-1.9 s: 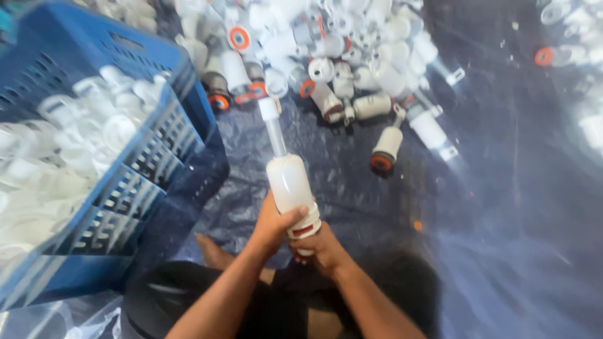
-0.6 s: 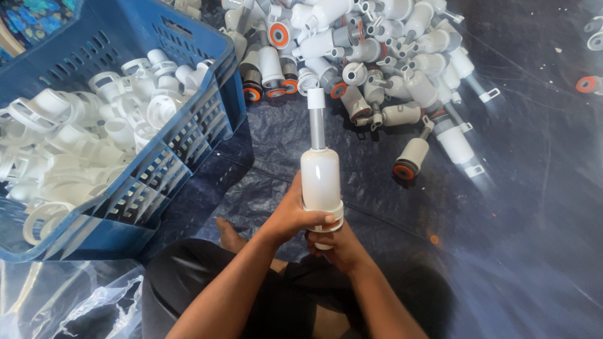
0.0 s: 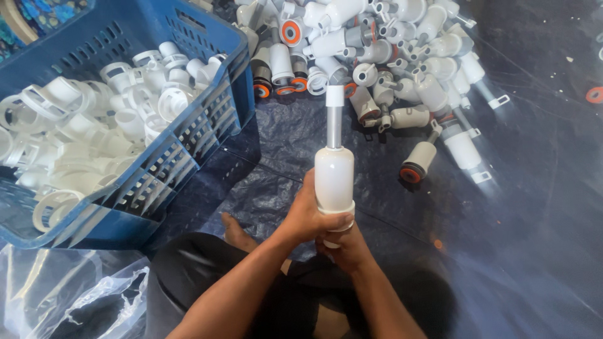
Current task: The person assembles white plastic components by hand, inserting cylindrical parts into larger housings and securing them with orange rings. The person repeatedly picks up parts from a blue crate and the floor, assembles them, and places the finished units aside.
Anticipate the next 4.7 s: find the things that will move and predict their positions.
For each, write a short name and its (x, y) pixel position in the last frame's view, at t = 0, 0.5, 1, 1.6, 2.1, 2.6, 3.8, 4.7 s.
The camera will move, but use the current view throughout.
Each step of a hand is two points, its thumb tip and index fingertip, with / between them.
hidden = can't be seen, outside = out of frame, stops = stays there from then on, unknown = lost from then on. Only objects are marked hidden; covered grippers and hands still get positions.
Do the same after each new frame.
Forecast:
white flush valve assembly with grey stem: (334, 177) (330, 176) (329, 177) (316, 180) (297, 178) (295, 185) (302, 180) (306, 181)
left hand: (350, 217)/(326, 167) (347, 213)/(321, 167) (347, 210)/(313, 169) (341, 207)/(302, 170) (321, 207)/(307, 175) (324, 210)/(296, 174) (329, 208)/(325, 189) (327, 198)/(325, 178)
right hand: (319, 231)/(320, 218) (318, 226)/(318, 215) (319, 221)/(319, 211) (314, 218)/(324, 207) (306, 215)/(327, 211) (305, 220)/(326, 215) (299, 227)/(311, 214) (304, 218)/(322, 211)

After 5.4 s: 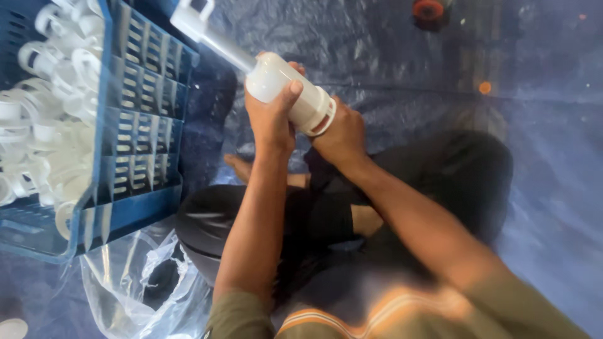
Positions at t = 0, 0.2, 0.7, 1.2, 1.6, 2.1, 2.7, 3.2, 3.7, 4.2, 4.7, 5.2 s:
white flush valve assembly with grey stem: (281, 87) (297, 124) (293, 94) (295, 93) (306, 90) (318, 99) (306, 91) (319, 91) (319, 101) (310, 79) (304, 79) (369, 95)
left hand: (293, 91)/(265, 61) (286, 98)/(300, 52) (302, 96)/(291, 56) (307, 76)/(274, 67) (326, 86)/(301, 68) (307, 108)/(336, 78) (327, 88)/(293, 77) (327, 105)/(317, 60) (308, 113)/(335, 81) (267, 76)/(303, 64) (290, 69)/(289, 69) (207, 189)/(196, 179)
right hand: (307, 128)/(317, 108) (300, 163)/(293, 146) (304, 161)/(303, 143) (301, 144)/(304, 131) (306, 145)/(309, 135) (329, 174)/(315, 166) (318, 136)/(319, 135) (327, 157)/(324, 141) (344, 167)/(320, 166) (321, 136)/(320, 126) (315, 138)/(317, 121) (318, 137)/(331, 105)

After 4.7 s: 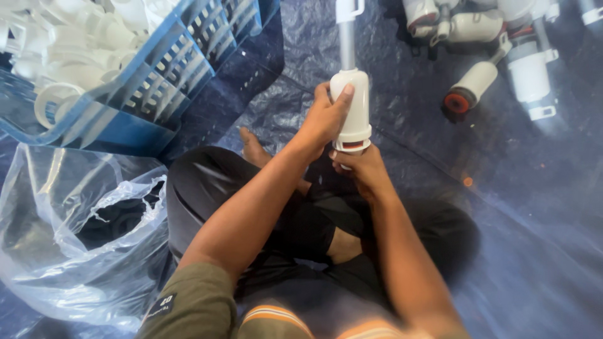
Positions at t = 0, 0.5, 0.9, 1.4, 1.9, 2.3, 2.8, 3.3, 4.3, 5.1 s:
white flush valve assembly with grey stem: (351, 104) (420, 147) (372, 141) (378, 135) (381, 129) (369, 127) (393, 123) (382, 116) (391, 116) (399, 118)
black rubber ring: hidden hidden hidden hidden (104, 221) (260, 98) (399, 112) (388, 115) (391, 124) (399, 123)
left hand: (349, 89)/(338, 88) (229, 146)/(216, 131) (136, 218)/(141, 212) (129, 214)/(132, 210) (111, 221)/(93, 223) (260, 112)/(261, 83) (397, 129)/(398, 116) (372, 122)/(385, 107) (379, 128)/(387, 127) (385, 129)/(388, 105)
right hand: (334, 155)/(340, 142) (355, 156)/(382, 137) (360, 142)/(385, 122) (365, 138)/(389, 115) (361, 145)/(389, 112) (345, 146)/(388, 105) (353, 144)/(387, 107) (371, 138)/(405, 112) (405, 122)/(406, 126) (403, 128)/(424, 102)

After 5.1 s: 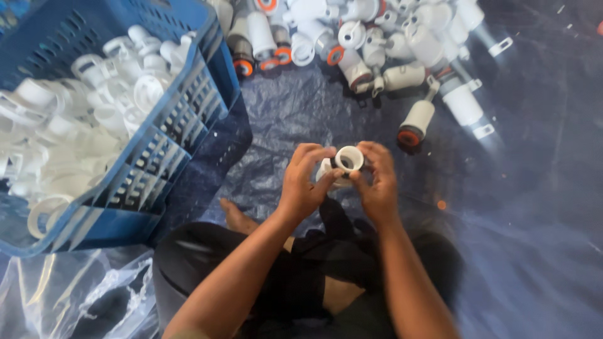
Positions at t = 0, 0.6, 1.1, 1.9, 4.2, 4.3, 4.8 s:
white flush valve assembly with grey stem: (345, 165) (341, 166) (340, 167) (335, 171) outside outside outside
black rubber ring: (347, 169) (345, 173) (338, 177) (335, 182) hidden hidden hidden
left hand: (336, 176)/(333, 157) (332, 164)/(338, 150) (324, 160)/(335, 152) (320, 162)/(329, 150) outside outside outside
right hand: (350, 173)/(363, 148) (335, 174)/(342, 147) (335, 181)/(342, 148) (350, 165)/(338, 152) (342, 170)/(340, 163) (333, 177)/(332, 170) (332, 187)/(332, 178)

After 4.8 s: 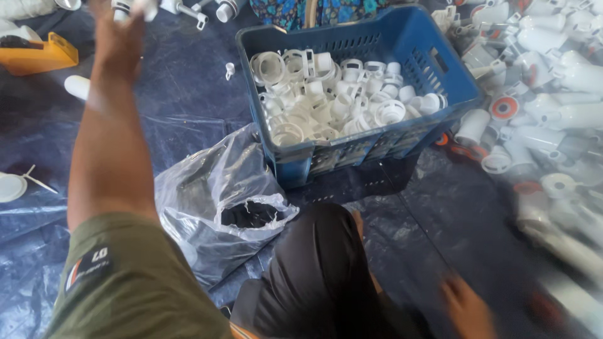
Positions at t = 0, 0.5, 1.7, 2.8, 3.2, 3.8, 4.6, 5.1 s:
white valve body with orange seal: (567, 306) (567, 306) (538, 266) (513, 287) (481, 261) (463, 250) (460, 248) (456, 251)
white slotted valve base: hidden hidden hidden (362, 74) (444, 227) (439, 276) (447, 279) (440, 280)
left hand: (147, 27)/(112, 15) (397, 146)/(396, 148) (449, 231)/(446, 222) (355, 82)/(347, 78) (431, 207)/(439, 211) (443, 254)/(435, 244) (444, 259)/(445, 256) (439, 263)/(440, 258)
right hand: (446, 286)/(448, 278) (439, 300)/(443, 293) (527, 282)/(574, 279) (526, 302)/(556, 327) (483, 281)/(492, 285) (459, 273)/(449, 262) (460, 281)/(460, 268) (454, 282)/(457, 271)

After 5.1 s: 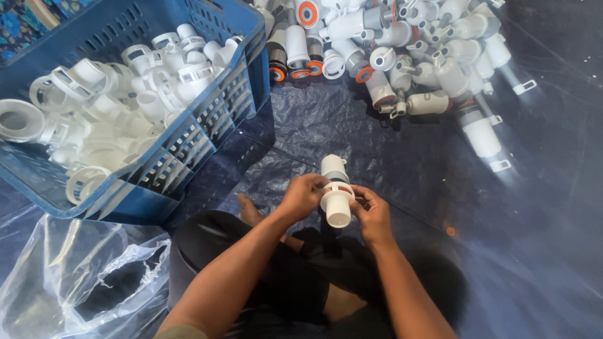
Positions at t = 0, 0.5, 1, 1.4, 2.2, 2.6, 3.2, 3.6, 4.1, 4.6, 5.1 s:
white valve body with orange seal: (334, 172) (334, 169) (337, 170) (335, 167) (330, 164) (331, 167) (331, 172) (302, 157) (327, 169) (323, 171) (321, 164)
white slotted valve base: (337, 203) (348, 201) (343, 215) (341, 208) (341, 201) (344, 200) (347, 196) (342, 211) (346, 203) (348, 201) (348, 198)
left hand: (329, 191)/(330, 185) (333, 194)/(338, 185) (341, 210)/(340, 193) (339, 202)/(336, 188) (332, 192)/(329, 182) (335, 194)/(331, 185) (334, 187)/(330, 181) (305, 163)/(318, 166) (341, 191)/(329, 169) (343, 194)/(334, 177) (341, 186)/(329, 160)
right hand: (347, 199)/(347, 187) (357, 194)/(352, 183) (347, 206)/(349, 189) (345, 202)/(347, 189) (348, 193)/(349, 184) (352, 193)/(352, 185) (357, 193)/(351, 188) (354, 204)/(343, 192) (327, 217)/(347, 198) (333, 205)/(354, 199) (329, 199)/(351, 190)

